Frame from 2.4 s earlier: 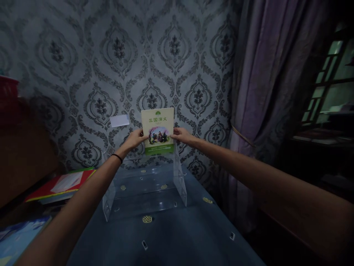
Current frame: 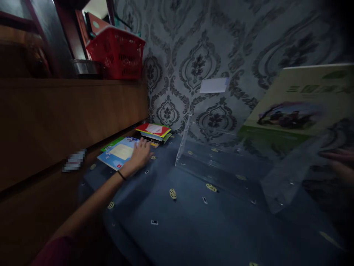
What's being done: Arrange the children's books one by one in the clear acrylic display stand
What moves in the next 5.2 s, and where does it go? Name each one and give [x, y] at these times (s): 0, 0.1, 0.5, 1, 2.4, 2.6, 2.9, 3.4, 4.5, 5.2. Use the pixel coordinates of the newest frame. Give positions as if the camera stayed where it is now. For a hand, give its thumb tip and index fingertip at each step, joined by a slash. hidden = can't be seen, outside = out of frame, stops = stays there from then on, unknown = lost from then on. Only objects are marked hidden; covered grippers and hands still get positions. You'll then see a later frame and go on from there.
blue fairy tale book: [119, 154] [122, 151] [122, 151] [131, 158] [179, 214] [179, 215] [180, 214] [165, 215] [167, 216] [171, 217]
left hand: [152, 153]/[152, 143] [143, 153]/[139, 143] [123, 170]/[125, 156] [129, 172]/[129, 171] [164, 181]/[171, 174] [163, 180]/[171, 173] [167, 179]/[170, 172] [168, 180]/[171, 177] [174, 184]/[179, 180] [190, 217]/[202, 218]

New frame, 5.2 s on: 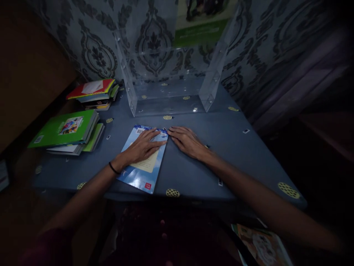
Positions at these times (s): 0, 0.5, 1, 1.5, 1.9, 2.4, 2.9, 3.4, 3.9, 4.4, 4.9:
blue fairy tale book: [143, 157] [141, 157] [140, 158] [140, 158] [141, 158] [137, 159] [144, 126] [144, 154] [143, 154] [144, 154] [146, 156]
left hand: [158, 148]/[166, 143] [150, 189]/[160, 174] [144, 194]/[156, 187] [137, 191]/[144, 179] [119, 167]/[121, 154] [115, 161]/[120, 151] [114, 129]/[116, 131] [133, 143]/[134, 139] [137, 145]/[140, 139] [136, 146]/[141, 139] [159, 140]/[161, 133]
right hand: [172, 138]/[165, 132] [172, 138]/[165, 133] [166, 151]/[158, 143] [157, 195]/[143, 176] [152, 191]/[143, 179] [161, 183]/[142, 174] [189, 118]/[176, 125] [173, 141]/[170, 137] [151, 136]/[148, 127] [166, 167]/[165, 145] [180, 181]/[173, 164]

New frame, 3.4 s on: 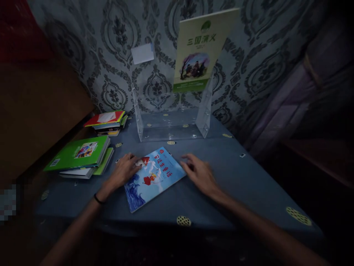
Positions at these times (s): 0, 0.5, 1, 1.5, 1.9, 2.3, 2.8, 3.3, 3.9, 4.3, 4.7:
blue fairy tale book: [152, 177] [150, 178] [151, 177] [154, 179] [154, 177] [146, 173] [149, 168] [148, 169] [147, 169] [143, 169] [142, 166]
left hand: [141, 167]/[142, 162] [144, 169]/[147, 162] [144, 169]/[148, 163] [165, 164]/[166, 158] [178, 189]/[174, 171] [165, 180]/[163, 171] [161, 172]/[157, 177] [158, 173]/[156, 176] [155, 181]/[157, 175] [126, 196]/[125, 178] [138, 198]/[133, 179]
right hand: [179, 164]/[176, 161] [157, 160]/[154, 152] [173, 191]/[171, 168] [189, 206]/[181, 188] [191, 201]/[180, 186] [183, 164]/[175, 156] [183, 166]/[174, 157] [183, 166]/[175, 157] [176, 180]/[170, 177] [173, 165]/[167, 167] [167, 157]/[162, 158]

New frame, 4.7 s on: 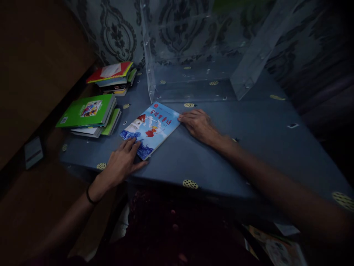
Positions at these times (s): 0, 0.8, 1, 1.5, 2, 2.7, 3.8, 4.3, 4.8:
blue fairy tale book: [151, 130] [154, 129] [151, 130] [153, 128] [151, 136] [157, 138] [152, 137] [152, 137] [157, 124]
left hand: [146, 160]/[141, 142] [141, 146]/[139, 152] [141, 146]/[141, 153] [133, 133]/[136, 134] [140, 129]/[141, 129] [144, 121]/[143, 114] [136, 116]/[132, 110] [136, 118]/[136, 121] [133, 91]/[144, 103]
right hand: [181, 122]/[175, 123] [170, 140]/[160, 139] [165, 147]/[155, 145] [146, 173]/[136, 166] [159, 149]/[156, 152] [153, 120]/[157, 109] [158, 146]/[161, 129] [162, 140]/[167, 123] [167, 102]/[154, 116]

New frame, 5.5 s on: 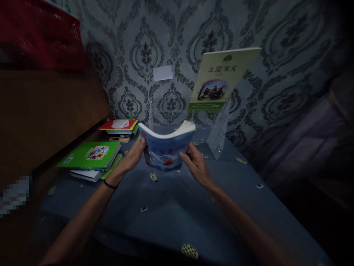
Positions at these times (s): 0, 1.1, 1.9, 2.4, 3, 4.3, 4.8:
blue fairy tale book: [165, 148] [161, 204] [160, 200] [160, 200] [160, 202] hidden [170, 181]
left hand: [145, 136]/[152, 135] [141, 211]/[150, 195] [140, 209]/[149, 196] [150, 183]/[155, 173] [154, 213]/[160, 193] unknown
right hand: [180, 152]/[174, 142] [152, 176]/[155, 165] [146, 259]/[145, 218] [157, 256]/[147, 224] [156, 207]/[152, 194] unknown

